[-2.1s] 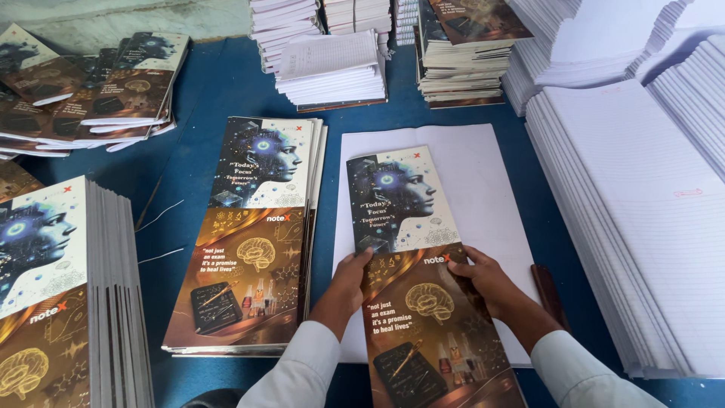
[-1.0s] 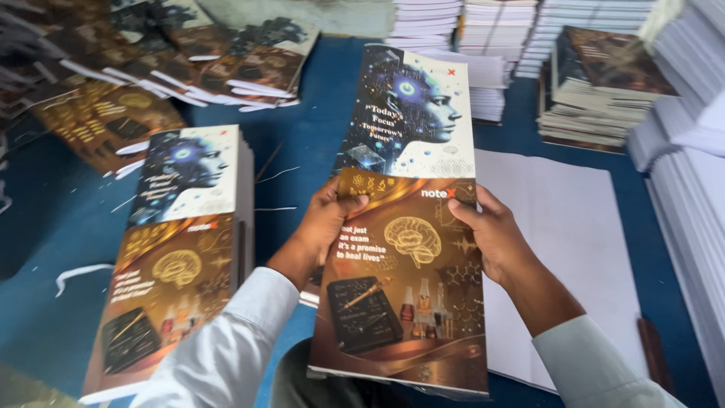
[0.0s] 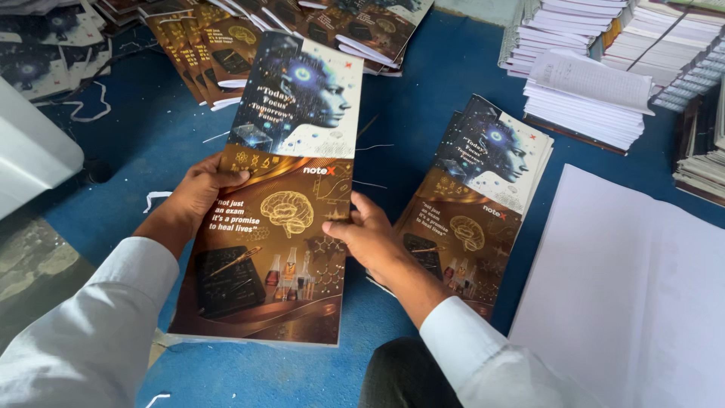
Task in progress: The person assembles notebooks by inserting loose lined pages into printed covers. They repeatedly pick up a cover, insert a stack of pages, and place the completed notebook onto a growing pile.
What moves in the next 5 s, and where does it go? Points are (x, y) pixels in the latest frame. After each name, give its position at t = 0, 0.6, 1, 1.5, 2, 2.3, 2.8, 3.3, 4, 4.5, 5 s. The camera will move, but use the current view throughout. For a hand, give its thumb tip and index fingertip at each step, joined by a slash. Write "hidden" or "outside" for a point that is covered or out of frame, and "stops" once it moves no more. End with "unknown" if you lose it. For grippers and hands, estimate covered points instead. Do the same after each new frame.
noteX notebook with printed cover: (285, 179) (282, 198) (290, 199) (291, 202) (289, 202) (267, 199) stops
white index sheet: (640, 295) (640, 295) (640, 295) (640, 295) (640, 295) (640, 295) (640, 295) (640, 295) (623, 311) (635, 320) (634, 318)
left hand: (250, 174)/(254, 161) (249, 190)/(232, 185) (253, 190)/(240, 183) (257, 195)/(238, 174) (282, 203)/(267, 168) (392, 206)/(390, 165) (617, 358)/(622, 309) (548, 344)/(540, 322) (534, 349)/(518, 348) (578, 358)/(559, 352) (587, 363)/(568, 362)
right hand: (327, 226)/(336, 196) (320, 237)/(341, 210) (324, 238)/(346, 210) (326, 244)/(351, 211) (449, 248)/(461, 229) (575, 296)/(558, 281) outside outside outside outside/(604, 390) (600, 400)/(583, 391)

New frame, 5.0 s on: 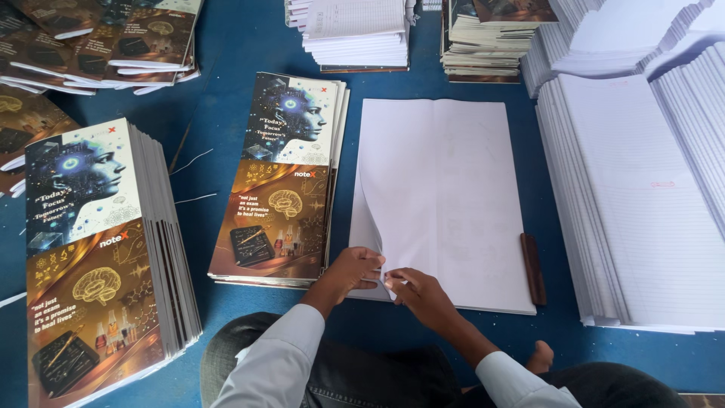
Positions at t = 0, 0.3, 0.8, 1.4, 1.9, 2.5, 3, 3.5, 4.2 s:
left hand: (383, 257)/(381, 261) (384, 257)/(383, 262) (385, 257)/(384, 264) (365, 258)/(356, 267) (396, 246)/(375, 244) (379, 253)/(370, 239) (376, 251)/(366, 239) (372, 252)/(365, 235) (371, 254)/(362, 236)
right hand: (388, 282)/(388, 279) (387, 281)/(392, 274) (385, 280)/(395, 274) (405, 266)/(404, 269) (394, 278)/(397, 275) (504, 218)/(510, 215) (585, 218)/(619, 197) (598, 226)/(616, 221) (618, 226)/(681, 236)

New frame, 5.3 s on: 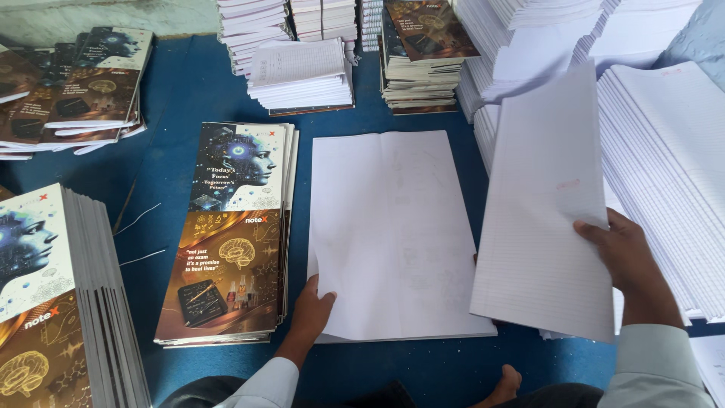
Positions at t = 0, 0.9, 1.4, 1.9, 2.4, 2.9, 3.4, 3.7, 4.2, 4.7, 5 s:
white index sheet: (392, 230) (370, 232) (363, 232) (361, 231) (377, 212) (415, 220) (424, 227) (424, 229) (424, 225) (417, 219) (380, 210)
folded bunch of lined pages: (544, 206) (446, 222) (437, 223) (434, 223) (430, 227) (452, 219) hidden hidden hidden hidden (438, 218)
left hand: (332, 293)/(323, 274) (324, 289)/(316, 267) (321, 289)/(315, 264) (324, 288)/(316, 262) (375, 279)/(379, 257) (455, 277)/(445, 281) (392, 257)/(386, 243) (395, 256)/(391, 248) (377, 226)/(363, 222) (371, 210)/(374, 210) (376, 218)/(376, 200)
right hand: (578, 223)/(579, 212) (467, 228)/(472, 222) (457, 229)/(459, 226) (454, 233)/(456, 232) (449, 240)/(454, 235) (449, 250)/(452, 245) (449, 244)/(453, 240) (449, 237)/(449, 239) (448, 233)/(448, 225) (447, 238)/(448, 216) (440, 237)/(443, 222)

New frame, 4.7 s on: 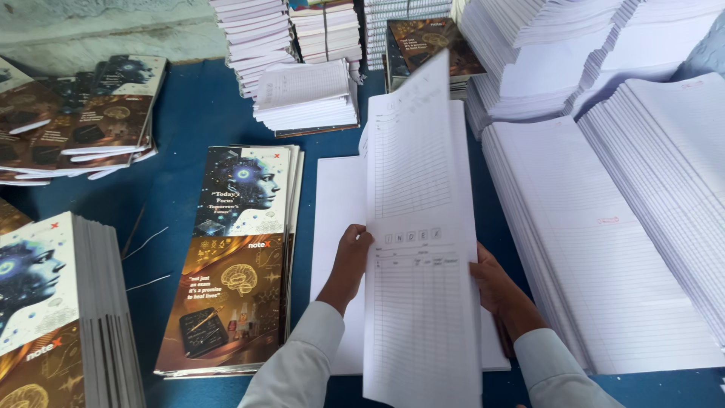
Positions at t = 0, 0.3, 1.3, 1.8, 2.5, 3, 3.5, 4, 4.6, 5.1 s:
white index sheet: (419, 244) (381, 235) (417, 252) (418, 255) (414, 255) (414, 254) (414, 253) (414, 255) (415, 249) (421, 253)
left hand: (371, 235)/(375, 234) (375, 244)/(376, 224) (371, 225)/(341, 202) (376, 216)/(383, 213) (376, 216)/(382, 217) (376, 213)/(382, 218) (375, 214)/(380, 221) (379, 221)/(384, 224) (387, 224)/(392, 218) (391, 233)/(393, 229)
right hand: (451, 265)/(453, 240) (443, 264)/(448, 246) (439, 260)/(429, 267) (438, 258)/(428, 262) (441, 255)/(431, 265) (438, 259)/(428, 265) (437, 262)/(429, 268) (437, 260)/(427, 264) (478, 230)/(445, 228) (463, 232)/(448, 225)

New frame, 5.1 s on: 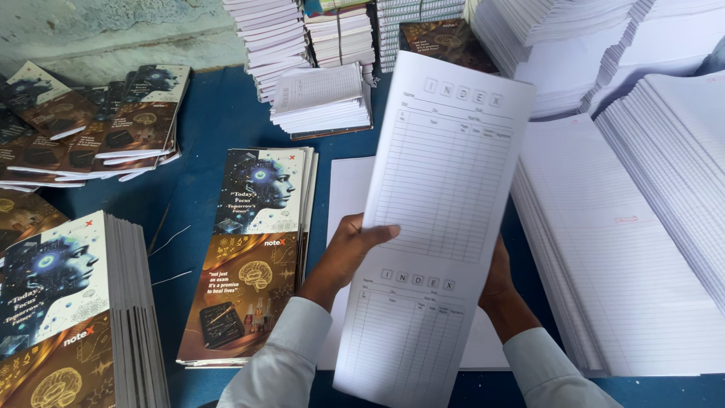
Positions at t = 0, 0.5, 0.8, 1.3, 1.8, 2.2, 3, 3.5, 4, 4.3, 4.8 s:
white index sheet: (428, 252) (412, 239) (413, 239) (418, 235) (434, 230) (436, 232) (436, 248) (430, 251) (428, 253) (422, 257) (425, 258)
printed noteX cover: (253, 247) (253, 247) (253, 247) (253, 247) (253, 247) (253, 247) (253, 247) (253, 245) (269, 230) (306, 218) (361, 212)
left hand: (397, 231)/(401, 228) (380, 221)/(383, 216) (382, 221)/(383, 215) (383, 215)/(387, 215) (388, 273)/(391, 272) (382, 314)/(382, 308) (312, 272)/(294, 264) (296, 288)/(280, 277) (299, 250)/(299, 254) (318, 229)/(319, 236) (376, 240)/(378, 239)
right hand: (471, 231)/(456, 224) (438, 253)/(432, 253) (437, 253)/(433, 246) (441, 246)/(437, 239) (456, 234)/(450, 228) (459, 236)/(455, 228) (458, 242)/(454, 237) (453, 247)/(450, 241) (450, 248)/(449, 241) (441, 255)/(443, 248) (441, 252)/(444, 244)

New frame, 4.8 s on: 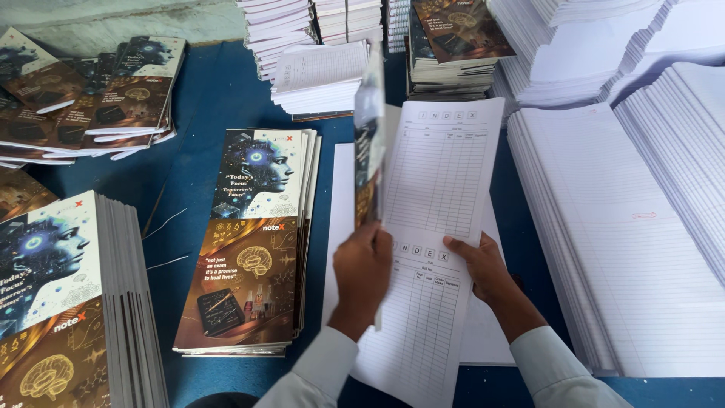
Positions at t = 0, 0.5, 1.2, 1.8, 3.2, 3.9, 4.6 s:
white index sheet: (428, 247) (472, 252) (479, 242) hidden hidden hidden hidden
printed noteX cover: (372, 198) (424, 201) (420, 213) (423, 215) (434, 218) (437, 222) (441, 227)
left hand: (380, 228)/(382, 227) (444, 297)/(436, 269) (363, 202)/(340, 200) (363, 198)/(374, 202) (359, 196)/(380, 193) (363, 200)/(383, 196) (366, 203)/(386, 199)
right hand: (446, 241)/(448, 233) (459, 231)/(451, 229) (458, 234)/(450, 228) (454, 241)/(444, 239) (457, 239)/(451, 231) (462, 238)/(457, 228) (468, 233)/(463, 221)

